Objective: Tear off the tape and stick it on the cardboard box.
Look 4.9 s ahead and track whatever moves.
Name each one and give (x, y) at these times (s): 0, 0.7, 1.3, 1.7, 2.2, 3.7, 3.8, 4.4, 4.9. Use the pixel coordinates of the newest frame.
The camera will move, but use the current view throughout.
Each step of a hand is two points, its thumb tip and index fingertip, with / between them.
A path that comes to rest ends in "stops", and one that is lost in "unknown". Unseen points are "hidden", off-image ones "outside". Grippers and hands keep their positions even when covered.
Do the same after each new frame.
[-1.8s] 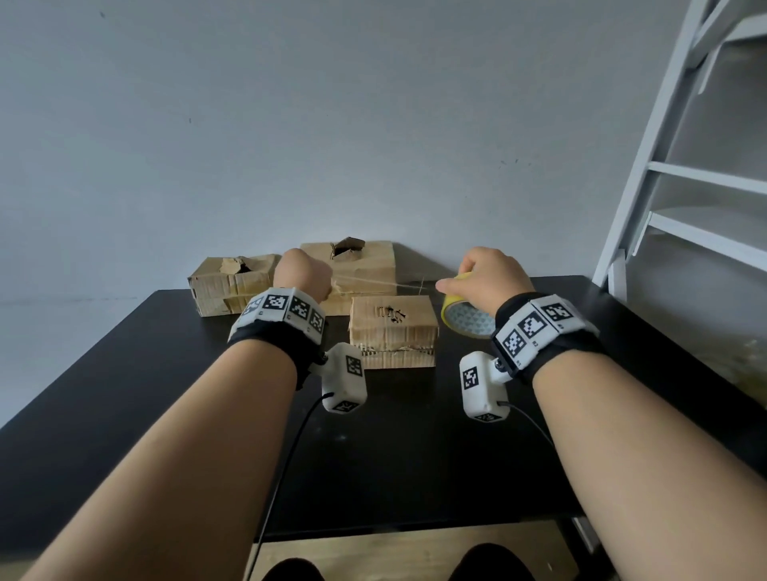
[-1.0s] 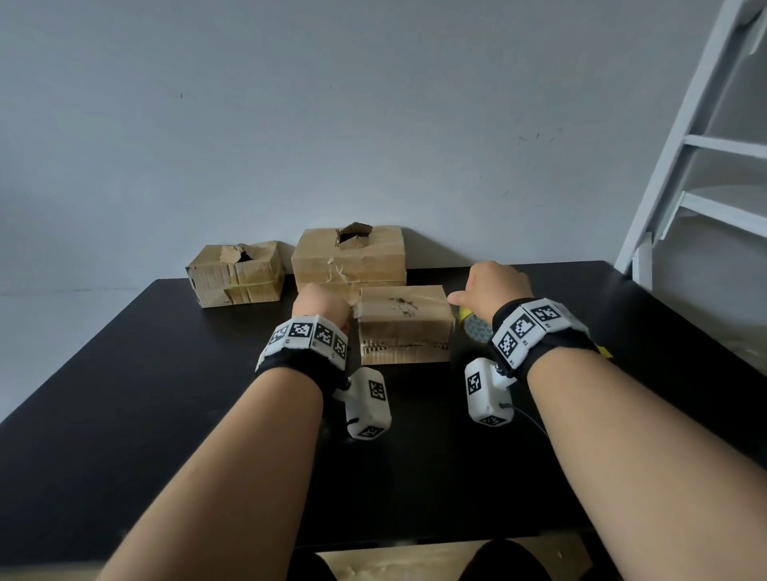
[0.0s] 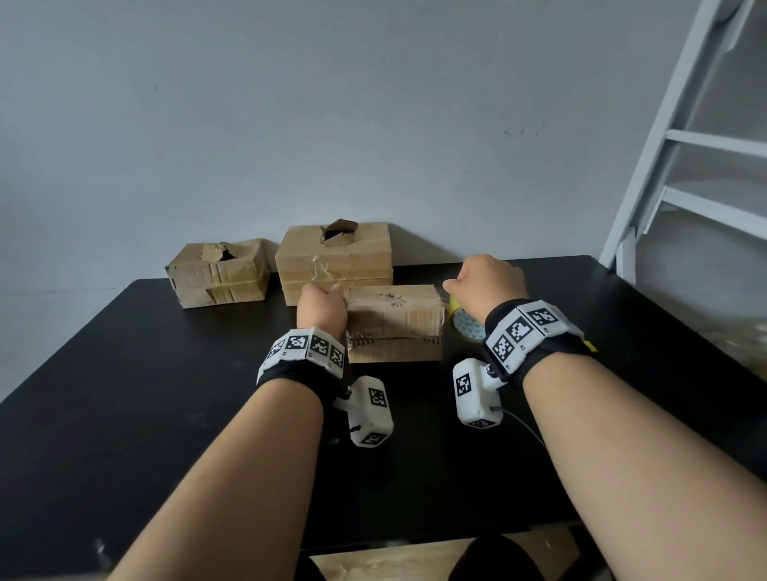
yellow tape roll: (469, 320) (464, 346) (461, 351) (467, 344) (478, 333) (483, 332) (480, 333) (458, 318) (458, 318)
yellow and black utility knife: (588, 344) (588, 344) (588, 344) (588, 344) (588, 344) (588, 344) (588, 344) (588, 344) (583, 326)
left hand: (336, 285)/(333, 295) (340, 301)/(333, 308) (371, 301)/(353, 291) (397, 293)/(396, 281) (402, 293)/(397, 288) (435, 307)/(401, 286) (432, 308)/(402, 286) (431, 299)/(404, 280) (490, 287)/(477, 285)
right hand: (455, 280)/(466, 291) (453, 297)/(464, 308) (455, 296)/(463, 305) (452, 300)/(467, 313) (463, 296)/(472, 302) (472, 280)/(478, 308) (469, 286)/(476, 314) (483, 275)/(486, 298) (545, 336)/(550, 329)

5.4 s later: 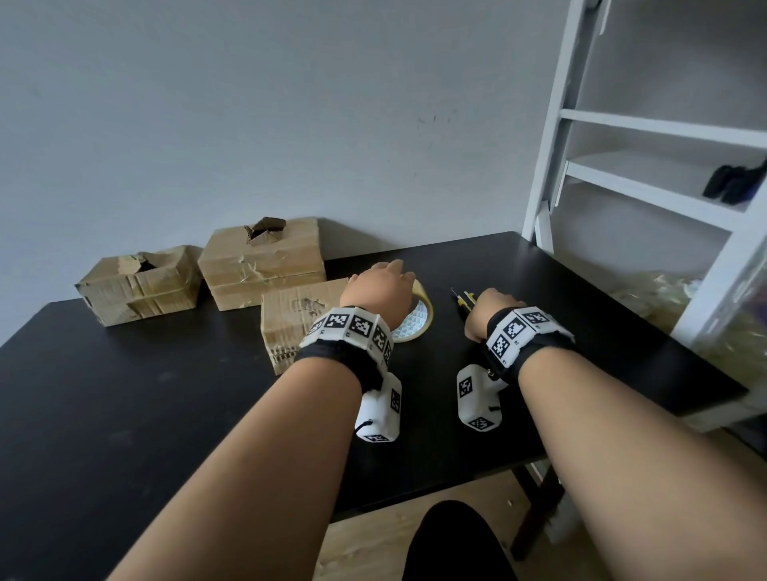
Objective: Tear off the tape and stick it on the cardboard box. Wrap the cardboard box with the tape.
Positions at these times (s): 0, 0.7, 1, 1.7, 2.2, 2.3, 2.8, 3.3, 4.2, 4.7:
small closed cardboard box: (304, 317) (321, 344) (313, 331) (313, 323) (320, 321) (322, 320) (320, 322) (318, 330) (299, 333) (298, 336)
yellow tape roll: (412, 313) (412, 313) (412, 313) (412, 313) (412, 313) (412, 313) (412, 313) (412, 313) (366, 316) (363, 299)
yellow and black utility knife: (466, 303) (383, 259) (373, 251) (360, 271) (364, 312) (362, 313) (366, 322) (410, 283) hidden hidden
left hand: (403, 275)/(403, 276) (355, 331)/(337, 278) (343, 320)/(323, 275) (313, 289)/(325, 290) (311, 301)/(330, 299) (312, 298)/(329, 297) (311, 300)/(329, 296) (318, 300)/(339, 300) (323, 307)/(324, 302) (323, 309)/(323, 305)
right hand: (479, 325)/(494, 309) (401, 301)/(395, 277) (396, 281)/(391, 267) (367, 281)/(359, 243) (375, 312)/(356, 282) (370, 314)/(353, 284) (377, 317)/(366, 302) (424, 297)/(426, 270) (351, 291)/(351, 285) (373, 288)/(366, 284)

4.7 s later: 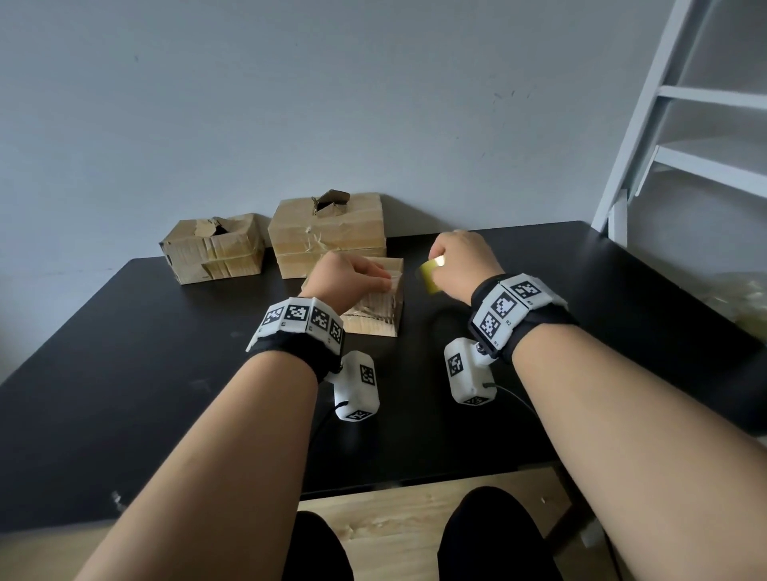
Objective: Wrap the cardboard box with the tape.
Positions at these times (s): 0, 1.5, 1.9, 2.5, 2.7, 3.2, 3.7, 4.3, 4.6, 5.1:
small closed cardboard box: (370, 305) (340, 273) stops
yellow tape roll: (434, 276) (470, 265) (460, 262) (459, 258) (459, 260) (456, 261) (447, 261) (446, 261) (450, 256) (472, 266)
left hand: (391, 282)/(391, 279) (427, 235)/(430, 240) (423, 253)/(427, 236) (416, 250)/(416, 232) (411, 250)/(394, 204) (423, 242)/(418, 220) (415, 247)/(413, 228) (421, 250)/(415, 233) (420, 242)/(417, 234) (445, 259)/(441, 250)
right hand: (440, 266)/(432, 262) (463, 242)/(458, 241) (454, 237)/(453, 232) (463, 245)/(457, 245) (464, 247)/(458, 243) (458, 251)/(452, 242) (443, 250)/(439, 241) (448, 248)/(443, 242) (453, 245)/(451, 242) (471, 258)/(473, 263)

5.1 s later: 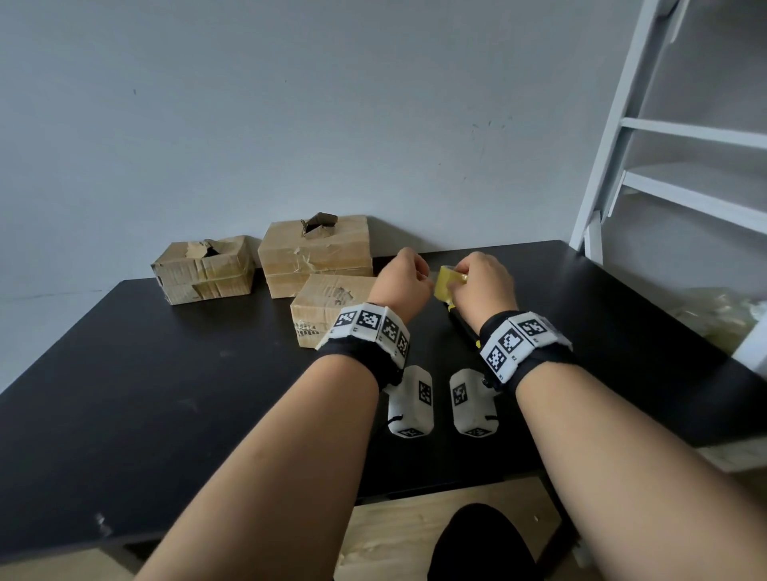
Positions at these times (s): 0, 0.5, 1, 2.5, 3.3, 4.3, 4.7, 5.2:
small closed cardboard box: (333, 304) (333, 304) (333, 304) (363, 321) (372, 310) stops
yellow tape roll: (449, 285) (455, 295) (445, 306) (447, 310) (445, 269) (435, 286) (437, 311) (454, 330)
left hand: (426, 279)/(423, 270) (379, 282)/(399, 255) (323, 282)/(338, 262) (381, 299)/(359, 286) (413, 253)/(400, 241) (399, 231)/(398, 242) (390, 219)/(389, 235) (360, 224)/(363, 234)
right hand: (451, 277)/(453, 281) (462, 282)/(467, 280) (451, 300)/(454, 293) (447, 268)/(426, 259) (460, 265)/(453, 279) (431, 252)/(458, 271) (429, 249)/(460, 291) (421, 284)/(456, 307)

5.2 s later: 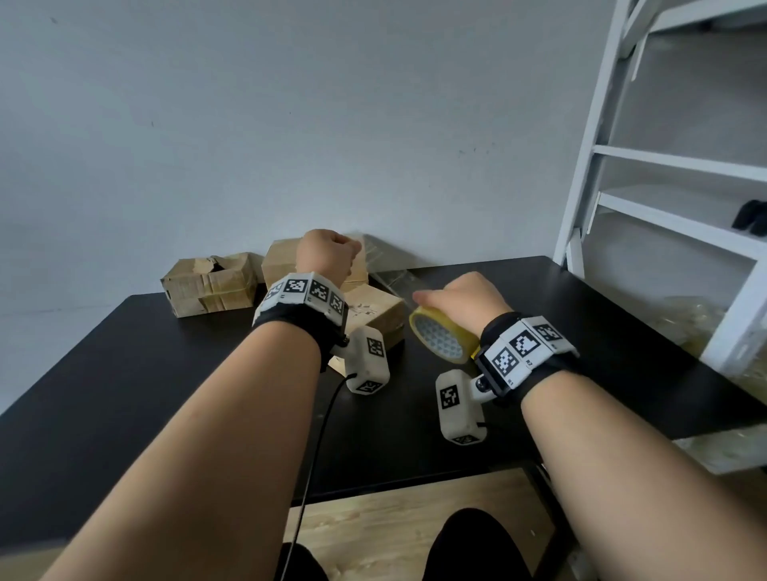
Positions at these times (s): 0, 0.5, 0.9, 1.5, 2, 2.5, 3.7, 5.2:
small closed cardboard box: (369, 316) (369, 316) (369, 316) (369, 316) (369, 316) (361, 311) (327, 313) (311, 313)
yellow tape roll: (442, 334) (432, 343) (418, 340) (416, 345) (415, 345) (415, 344) (397, 301) (382, 334)
left hand: (357, 239)/(360, 249) (342, 248)/(341, 256) (339, 264)/(332, 268) (344, 283)/(336, 288) (349, 287)/(354, 282) (362, 294)/(361, 295) (354, 306)/(367, 289) (318, 294)/(337, 288)
right hand: (412, 293)/(443, 314) (412, 305)/(432, 319) (402, 305)/(419, 314) (402, 313)/(415, 321) (400, 314)/(414, 321) (400, 313)/(414, 321) (384, 263)/(408, 279) (366, 301)/(382, 311)

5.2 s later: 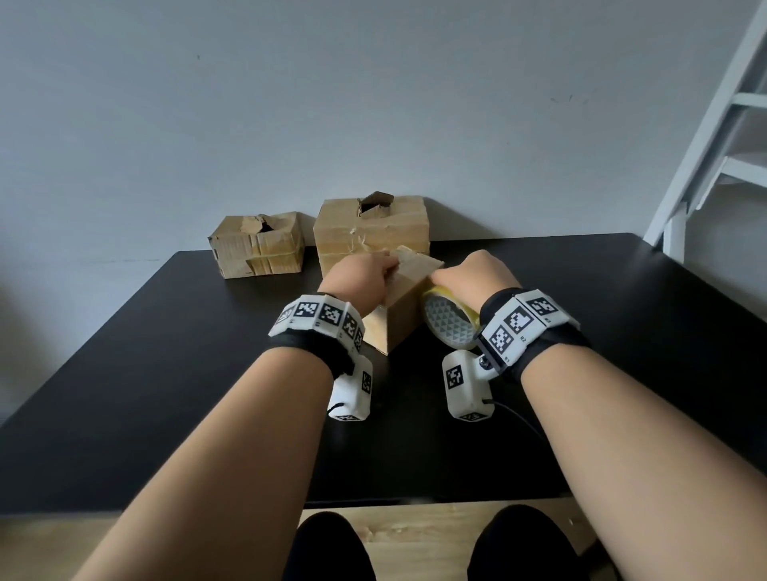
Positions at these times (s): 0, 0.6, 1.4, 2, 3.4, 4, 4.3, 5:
small closed cardboard box: (394, 300) (397, 305) (400, 301) (399, 293) (399, 315) (392, 325) (391, 321) (389, 298)
yellow tape roll: (451, 317) (450, 319) (463, 301) (473, 328) (453, 322) (451, 326) (452, 318) (459, 327)
left hand: (379, 266)/(399, 260) (420, 302)/(407, 253) (407, 277)/(410, 252) (394, 268)/(400, 251) (393, 282)/(392, 259) (419, 309)/(402, 260) (403, 319)/(399, 265) (385, 285)/(390, 260)
right hand: (434, 278)/(452, 291) (429, 276)/(448, 294) (447, 256)/(471, 279) (443, 292)/(472, 302) (428, 290)/(449, 298) (423, 286)/(445, 300) (421, 271)/(455, 288) (428, 286)/(459, 302)

